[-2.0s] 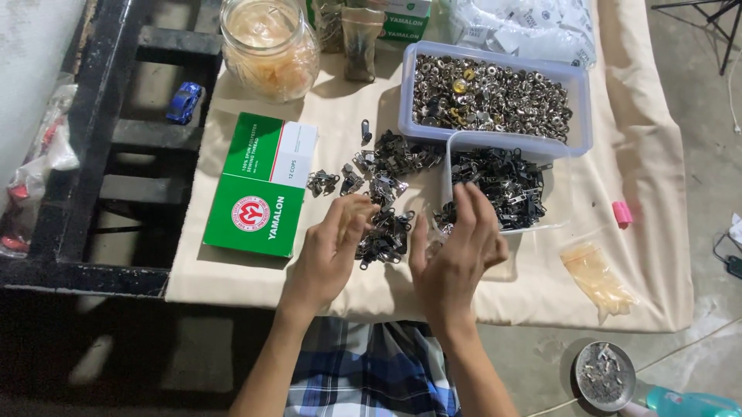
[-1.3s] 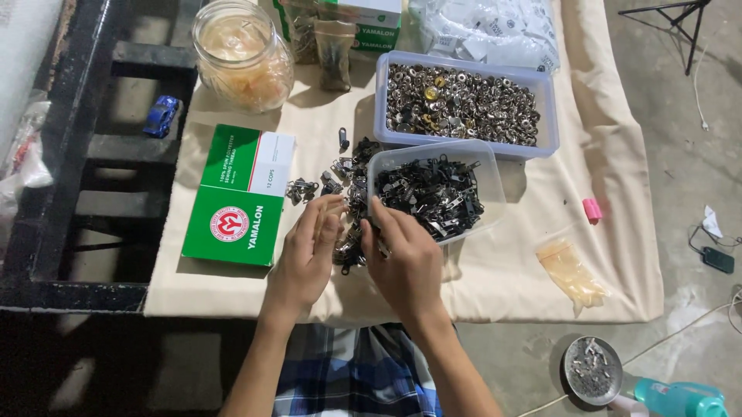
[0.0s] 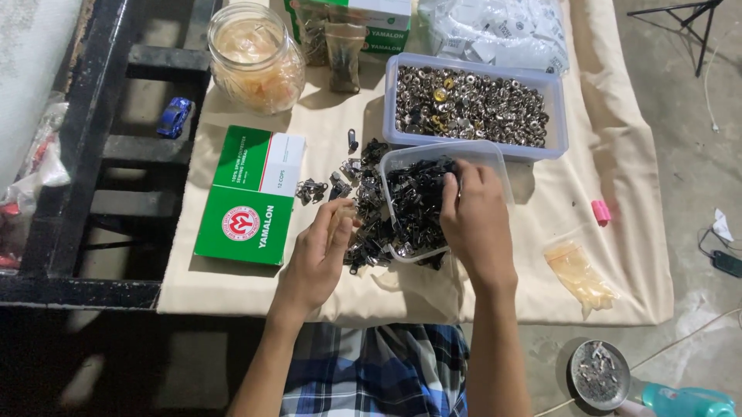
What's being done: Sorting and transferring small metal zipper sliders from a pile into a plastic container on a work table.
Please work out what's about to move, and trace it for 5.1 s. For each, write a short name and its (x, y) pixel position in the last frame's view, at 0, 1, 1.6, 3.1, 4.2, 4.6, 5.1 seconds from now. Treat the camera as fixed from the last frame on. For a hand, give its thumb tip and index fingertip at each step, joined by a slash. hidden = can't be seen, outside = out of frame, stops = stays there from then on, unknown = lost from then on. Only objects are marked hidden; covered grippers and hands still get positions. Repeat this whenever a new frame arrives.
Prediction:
small amber plastic bag: (337, 222) (342, 220) (346, 219) (348, 222) (346, 225) (340, 226) (347, 237)
left hand: (347, 220)/(355, 204) (352, 220)/(357, 203) (355, 221)/(357, 204) (358, 222)/(362, 206) (358, 224)/(357, 205) (335, 219)/(349, 209) (379, 249)/(363, 203)
right hand: (446, 174)/(457, 162) (440, 197)/(414, 183) (458, 193)/(438, 180) (418, 219)/(427, 184) (449, 186)/(450, 153) (438, 203)/(433, 182) (430, 205)/(423, 185)

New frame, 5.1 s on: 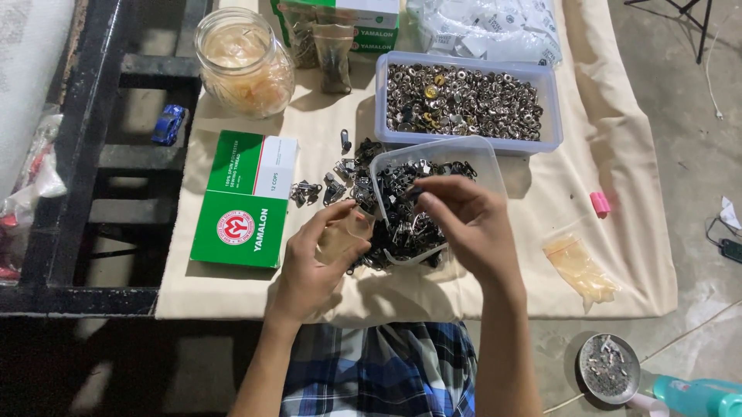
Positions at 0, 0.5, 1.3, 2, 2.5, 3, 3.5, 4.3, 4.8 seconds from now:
small amber plastic bag: (341, 237) (347, 242) (343, 225) (340, 224) stops
left hand: (373, 248)/(355, 202) (372, 255)/(360, 216) (363, 238)/(341, 198) (358, 237)/(341, 198) (361, 239)/(344, 201) (350, 230)/(340, 196) stops
right hand: (422, 202)/(415, 182) (377, 238)/(366, 232) (431, 210)/(433, 191) (445, 191)/(450, 173) (448, 178)/(453, 162) (428, 222)/(421, 195) (453, 177)/(445, 168) (436, 184)/(437, 181) (450, 175)/(440, 175)

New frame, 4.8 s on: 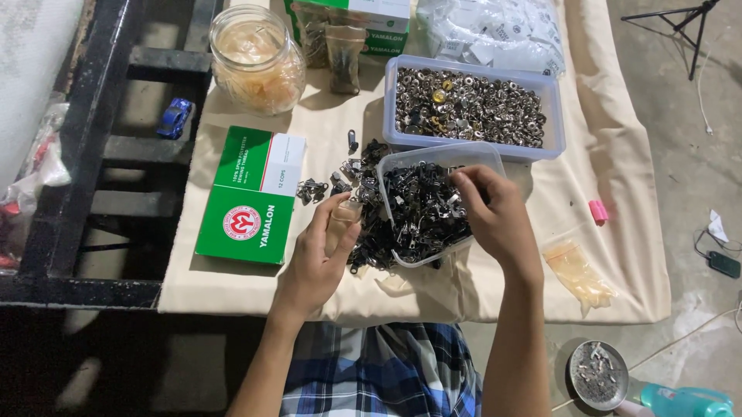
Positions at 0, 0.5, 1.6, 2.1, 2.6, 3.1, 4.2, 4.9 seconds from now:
left hand: (358, 227)/(351, 195) (339, 219)/(351, 197) (341, 222)/(356, 204) (343, 221)/(352, 202) (356, 230)/(344, 200) (350, 225)/(350, 196) (374, 241)/(366, 211) (350, 229)/(327, 196)
right hand: (457, 178)/(446, 177) (453, 187)/(455, 179) (403, 214)/(408, 177) (436, 192)/(439, 170) (430, 196)/(437, 176) (411, 206)/(426, 164) (421, 211)/(405, 201) (421, 203)/(432, 174)

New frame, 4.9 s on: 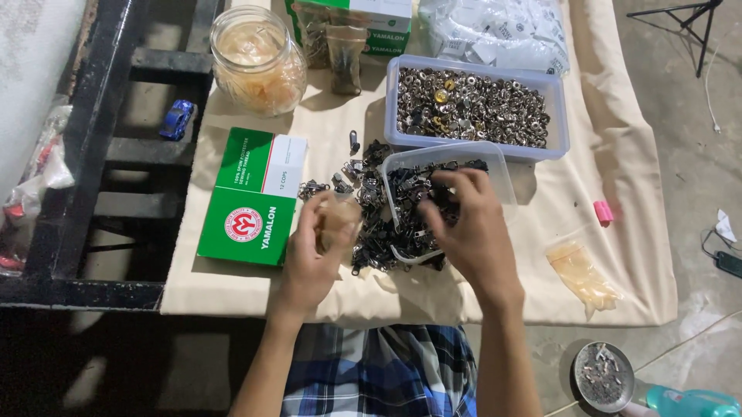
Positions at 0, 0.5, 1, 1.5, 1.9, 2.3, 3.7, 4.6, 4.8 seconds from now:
small amber plastic bag: (339, 219) (318, 222) (329, 224) (336, 223) stops
left hand: (352, 230)/(330, 197) (324, 212)/(325, 212) (337, 213)/(335, 211) (348, 218)/(342, 204) (350, 220)/(346, 204) (353, 220)/(346, 203) (355, 218)/(354, 225) stops
right hand: (424, 204)/(435, 176) (429, 211)/(429, 194) (453, 198)/(445, 184) (429, 220)/(428, 179) (422, 221)/(421, 200) (449, 197)/(450, 169) (429, 244)/(451, 187) (460, 206)/(457, 186) (451, 205)/(436, 188)

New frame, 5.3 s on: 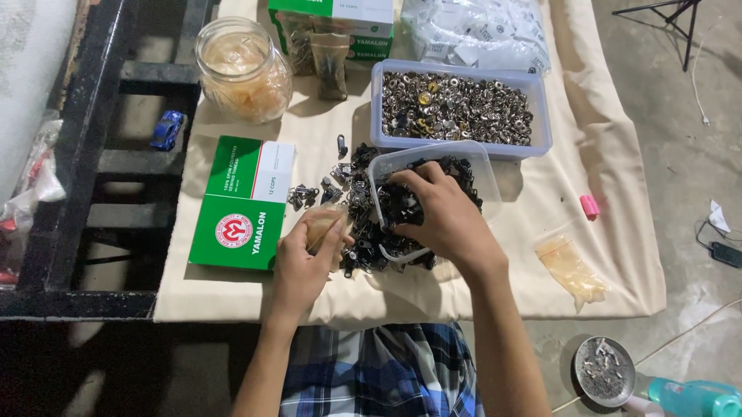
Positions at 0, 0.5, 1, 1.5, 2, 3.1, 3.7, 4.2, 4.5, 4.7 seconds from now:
left hand: (339, 220)/(342, 214) (311, 214)/(338, 211) (330, 222)/(317, 219) (330, 222)/(319, 220) (333, 222)/(323, 220) (339, 222)/(346, 205) stops
right hand: (401, 234)/(394, 179) (428, 203)/(424, 188) (420, 197)/(413, 187) (403, 233)/(397, 177) (406, 223)/(394, 185) (430, 213)/(415, 177) (432, 219)/(419, 213) (420, 234)/(418, 234) (413, 239)/(410, 178) (410, 268)/(408, 181)

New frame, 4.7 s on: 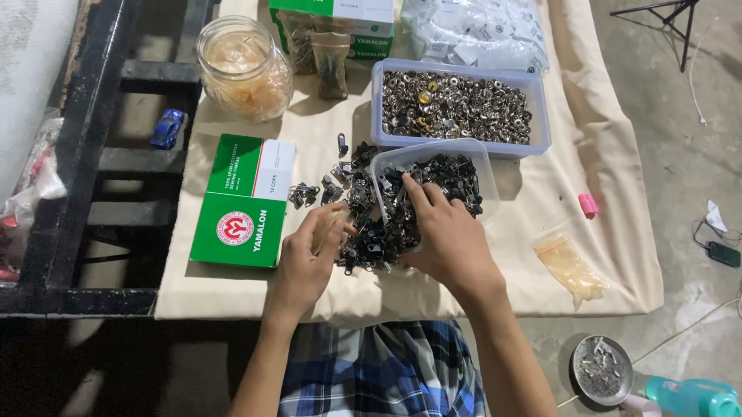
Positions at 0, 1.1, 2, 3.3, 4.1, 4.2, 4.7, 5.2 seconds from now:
small amber plastic bag: (329, 227) (332, 228) (329, 228) (350, 207) (344, 205) (345, 207) (344, 232) (338, 236)
left hand: (340, 221)/(347, 205) (340, 223)/(348, 210) (338, 223)/(348, 210) (376, 201)/(359, 234) (359, 203)/(359, 209) (370, 200)/(369, 207) (368, 240)/(344, 224) (350, 238)/(355, 225)
right hand: (410, 267)/(408, 181) (404, 246)/(397, 209) (432, 193)/(426, 178) (412, 195)/(407, 171) (405, 243)/(404, 222) (408, 233)/(404, 214) (379, 249)/(380, 238) (383, 248)/(376, 228)

